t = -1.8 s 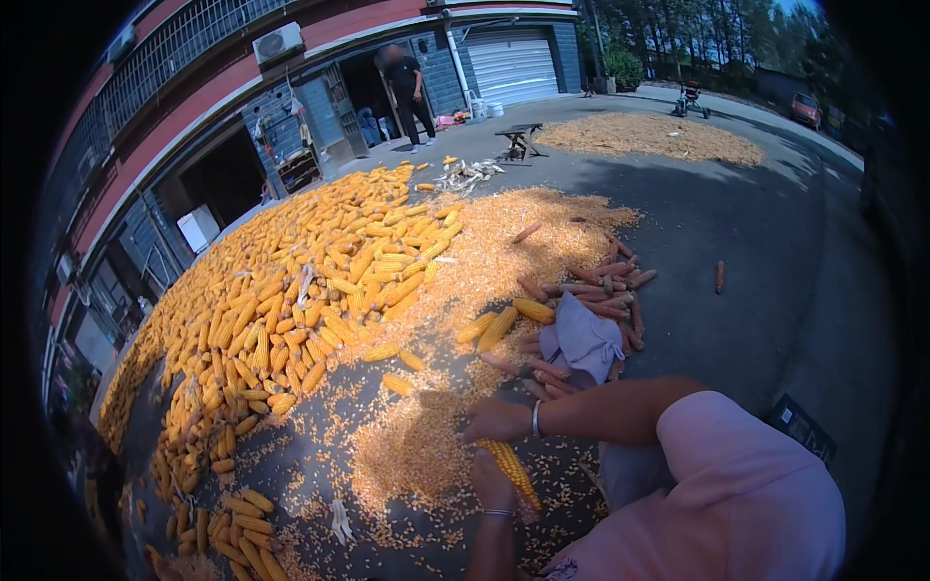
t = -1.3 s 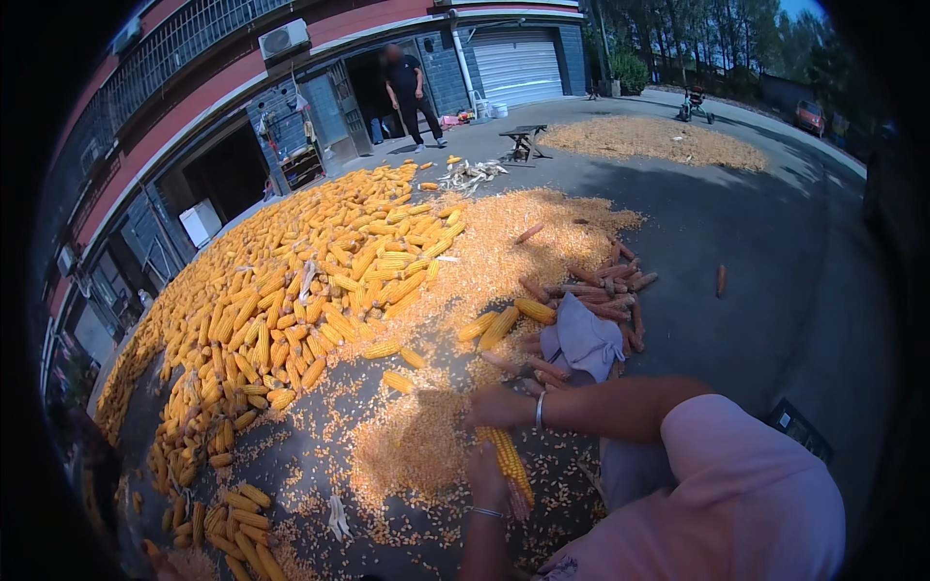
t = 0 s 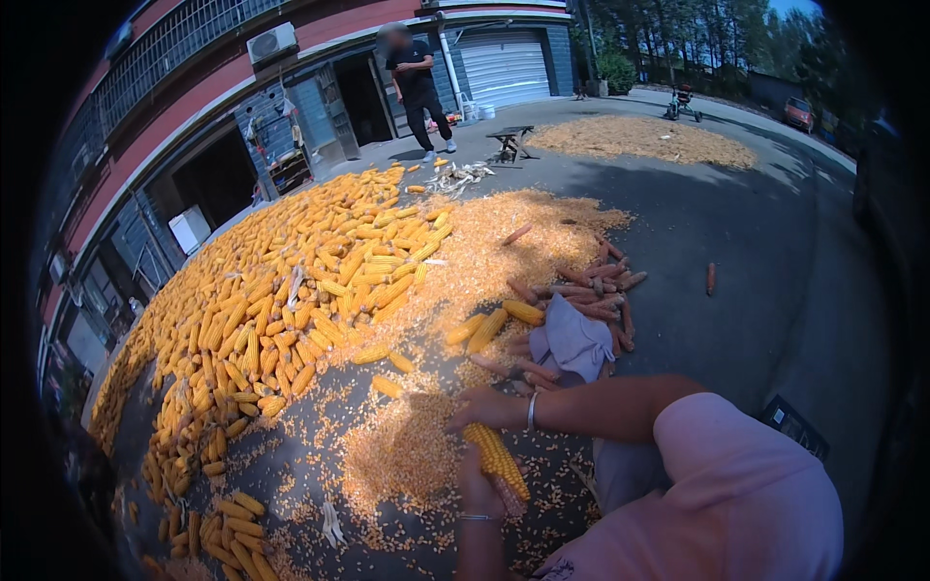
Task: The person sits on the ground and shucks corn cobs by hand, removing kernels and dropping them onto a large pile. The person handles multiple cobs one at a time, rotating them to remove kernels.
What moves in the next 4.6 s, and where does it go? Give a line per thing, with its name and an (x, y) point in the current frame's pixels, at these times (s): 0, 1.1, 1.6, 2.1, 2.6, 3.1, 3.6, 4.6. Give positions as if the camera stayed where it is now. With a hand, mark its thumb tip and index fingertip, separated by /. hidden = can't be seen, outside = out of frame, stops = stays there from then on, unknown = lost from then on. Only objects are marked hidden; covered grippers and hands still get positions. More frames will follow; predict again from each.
partly shelled yellow corn cob: (496, 460) (485, 443) (486, 448) (487, 449) (488, 448) (488, 447) (487, 446) (486, 458)
right hand: (447, 428)/(457, 417) (446, 407)/(457, 406) (439, 410)/(447, 409) (441, 414)/(454, 409) (446, 415)/(460, 405) (448, 415)/(457, 410) (448, 411)/(461, 402) (439, 422)/(454, 414)

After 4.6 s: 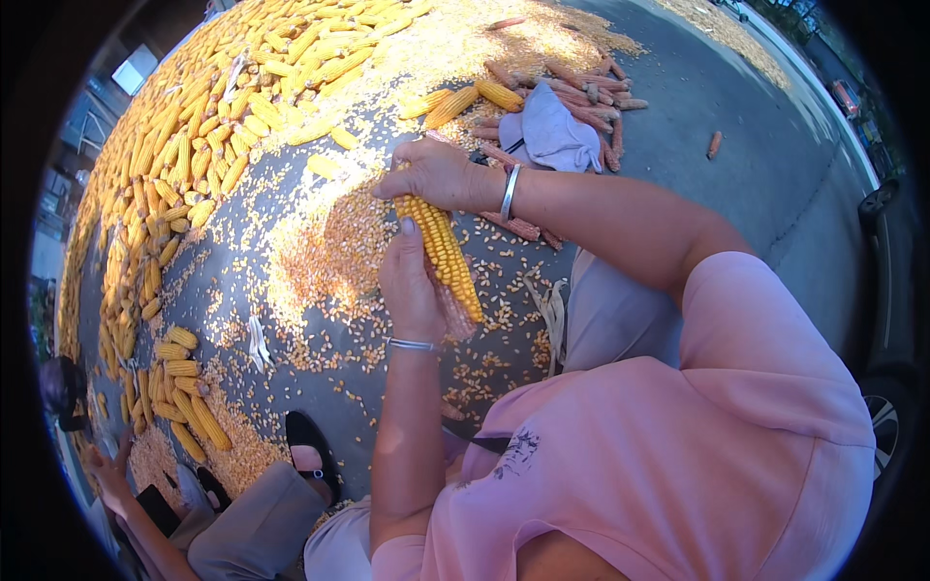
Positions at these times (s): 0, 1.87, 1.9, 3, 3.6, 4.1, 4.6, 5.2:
left hand: (401, 225)/(434, 225) (428, 232)/(441, 235) (427, 231)/(441, 234) (423, 240)/(434, 230) (433, 246)/(439, 237) (400, 227)/(435, 219) (410, 227)/(436, 221) (399, 230)/(430, 218)
right hand: (379, 196)/(401, 187) (381, 200)/(396, 191) (380, 202)/(395, 192) (380, 205)/(397, 188) (382, 215)/(395, 195) (372, 209)/(391, 197) (375, 206)/(390, 195) (379, 210)/(383, 197)

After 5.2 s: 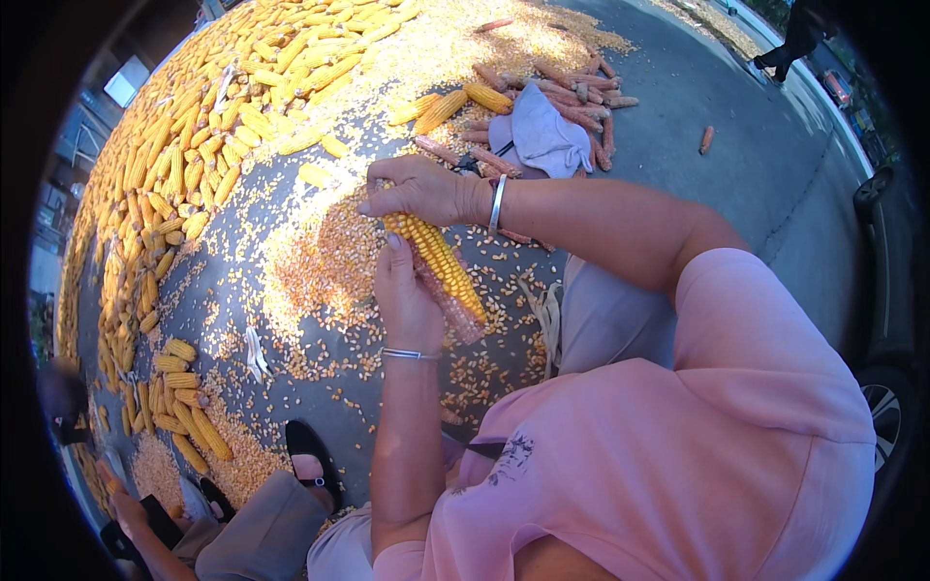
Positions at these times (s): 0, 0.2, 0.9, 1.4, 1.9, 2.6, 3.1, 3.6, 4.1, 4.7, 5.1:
partly shelled yellow corn cob: (434, 266) (432, 264) (437, 264) (432, 268) (428, 261) (435, 237) (436, 236) (435, 240) (440, 252) (438, 256) (445, 233)
left hand: (389, 237)/(421, 224) (391, 240)/(421, 229) (405, 238)/(431, 243) (396, 243)/(421, 240) (381, 239)/(417, 230) (403, 234)/(434, 239) (404, 235)/(433, 245) (423, 239)/(429, 253) (413, 228)/(445, 234) (384, 237)/(426, 230) (419, 234)/(452, 252)
right hand: (369, 218)/(373, 204) (372, 217)/(363, 207) (374, 221)/(392, 199) (388, 221)/(394, 211) (375, 204)/(390, 192) (392, 174)/(396, 175) (386, 176)/(401, 171) (388, 178)/(406, 176) (382, 188)/(407, 185) (394, 191)/(391, 187) (394, 160)/(420, 169)

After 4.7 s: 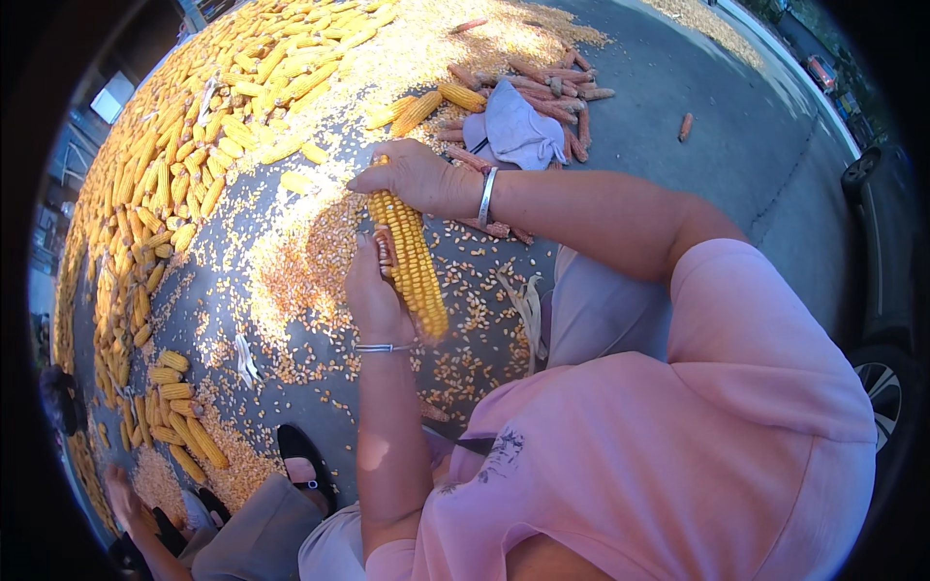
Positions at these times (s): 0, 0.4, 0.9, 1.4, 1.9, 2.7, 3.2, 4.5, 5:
partly shelled yellow corn cob: (405, 254) (409, 231) (416, 227) (405, 249) (429, 264) (370, 261) (366, 236) (360, 249) (363, 255)
left hand: (351, 238)/(392, 230) (382, 233)/(418, 249) (379, 241)/(410, 250) (403, 255)/(411, 269) (432, 291)/(399, 292) (344, 300)/(311, 291) (338, 272)/(316, 253) (315, 272)/(294, 260) (318, 275)/(298, 264)
right hand: (360, 194)/(358, 191) (356, 164)/(384, 171) (362, 161)/(384, 174) (383, 209)/(403, 212) (409, 264)/(419, 269) (366, 233)/(386, 252) (350, 200)/(374, 231) (372, 211)/(350, 227) (372, 222)/(351, 235)

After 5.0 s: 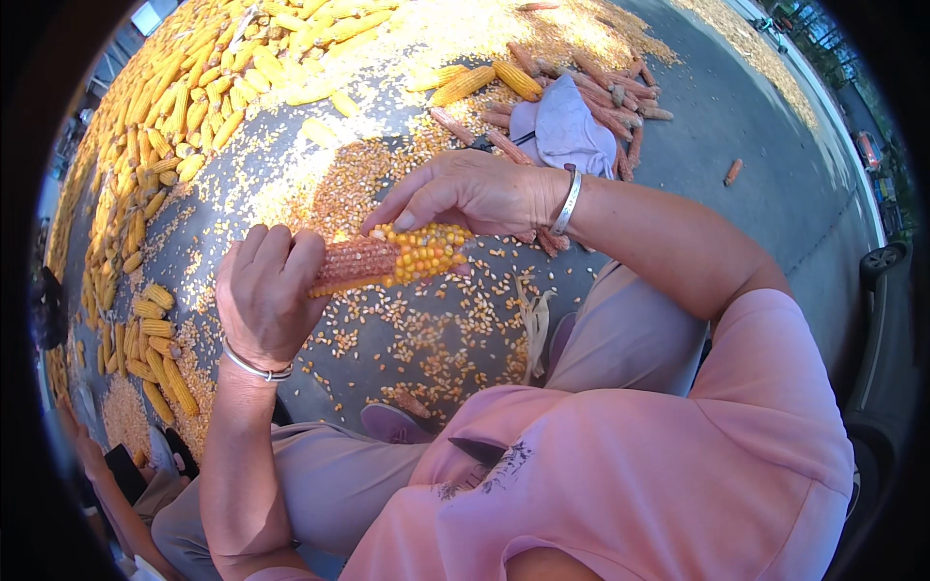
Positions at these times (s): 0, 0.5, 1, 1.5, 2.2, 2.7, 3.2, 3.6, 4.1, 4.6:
partly shelled yellow corn cob: (384, 259) (387, 259) (391, 263) (389, 268) (387, 231) (349, 198) (314, 298) (301, 336) (294, 341) (303, 353)
left hand: (326, 268)/(304, 258) (333, 273)/(307, 262) (333, 270)/(314, 265) (339, 281)/(319, 266) (375, 298)/(356, 289) (378, 260)/(342, 263) (236, 276)/(253, 284) (250, 315)/(260, 321) (256, 319)/(260, 330) (256, 332)/(262, 334)
right hand: (403, 224)/(374, 229) (392, 215)/(378, 232) (428, 238)/(384, 247) (417, 238)/(395, 250) (403, 171)/(401, 172) (356, 114)/(337, 154) (274, 225)/(271, 263) (263, 312)/(269, 321) (284, 312)/(287, 329) (279, 330)/(285, 346)

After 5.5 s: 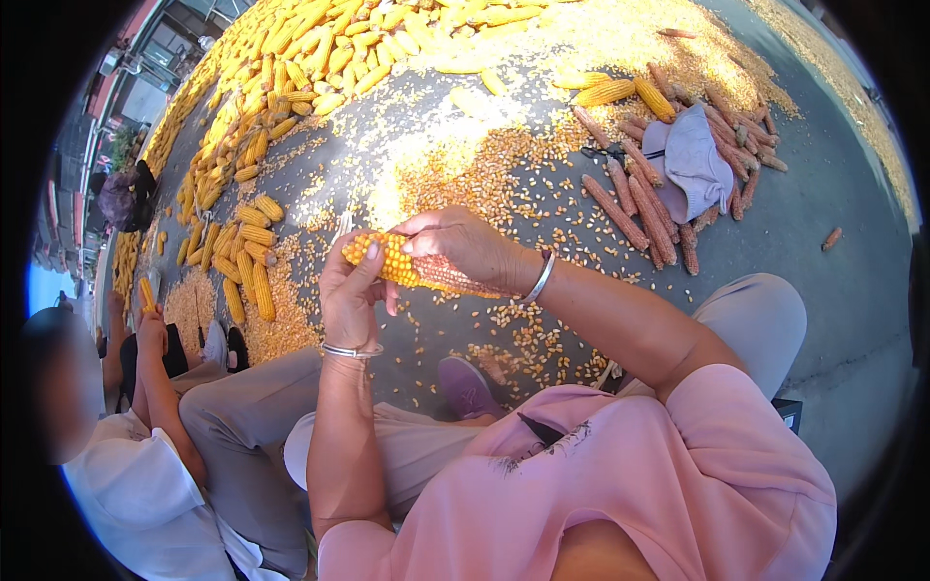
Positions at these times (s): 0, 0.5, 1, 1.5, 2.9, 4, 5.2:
partly shelled yellow corn cob: (418, 267) (416, 267) (437, 278) stops
left hand: (373, 245)/(377, 236) (373, 246)/(376, 235) (400, 242)/(402, 243) (386, 241)/(391, 245) (382, 236)/(393, 251) (399, 240)/(408, 255) (395, 245)/(407, 261)
right hand: (414, 247)/(398, 249) (412, 246)/(407, 259) (423, 250)/(416, 258) (413, 255)/(407, 258) (408, 237)/(421, 250) (417, 235)/(427, 254) (414, 245)/(418, 258)

